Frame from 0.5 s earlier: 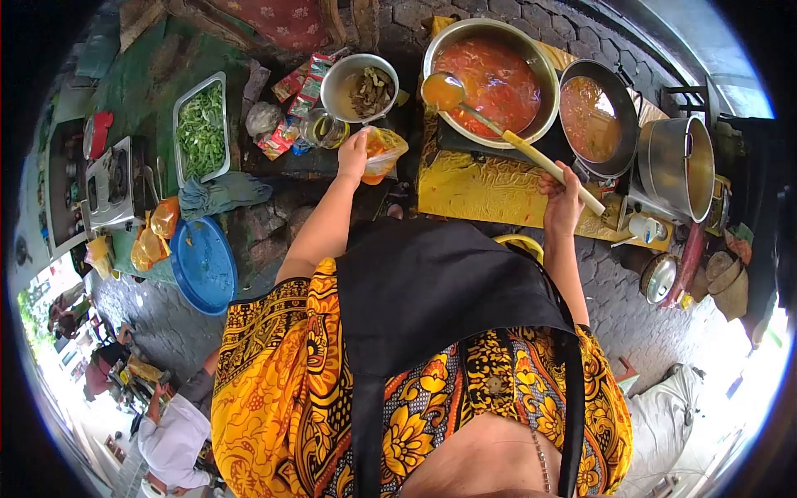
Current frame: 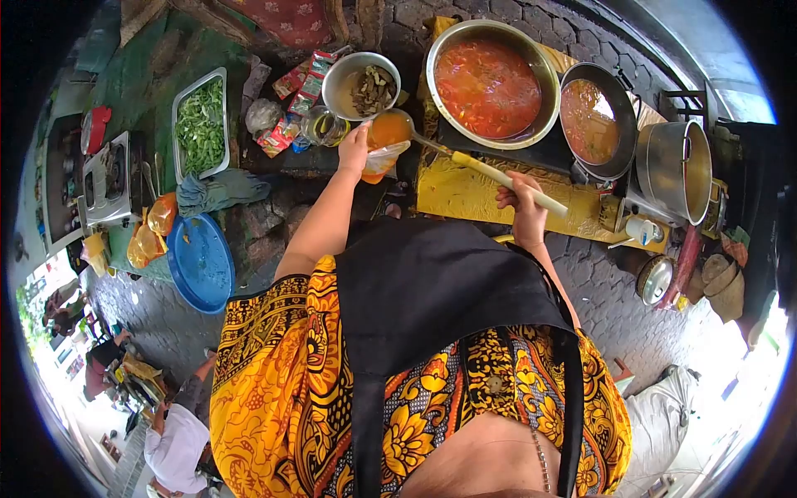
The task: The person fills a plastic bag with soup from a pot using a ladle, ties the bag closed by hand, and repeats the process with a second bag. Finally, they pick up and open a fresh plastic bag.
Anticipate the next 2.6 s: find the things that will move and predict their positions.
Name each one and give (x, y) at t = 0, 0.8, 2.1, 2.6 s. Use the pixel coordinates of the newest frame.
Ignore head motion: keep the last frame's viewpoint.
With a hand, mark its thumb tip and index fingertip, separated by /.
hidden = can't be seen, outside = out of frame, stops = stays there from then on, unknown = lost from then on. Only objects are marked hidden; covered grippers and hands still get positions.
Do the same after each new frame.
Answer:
long metal ladle with pale yellow handle: (468, 162) (511, 116) (477, 148) (478, 146)
left hand: (365, 125)/(369, 121) (347, 130)/(354, 129) (352, 124)/(357, 122) (347, 128)/(354, 129)
right hand: (519, 181)/(511, 175) (537, 144)/(536, 137) (538, 181)/(529, 172) (517, 188)/(515, 178)

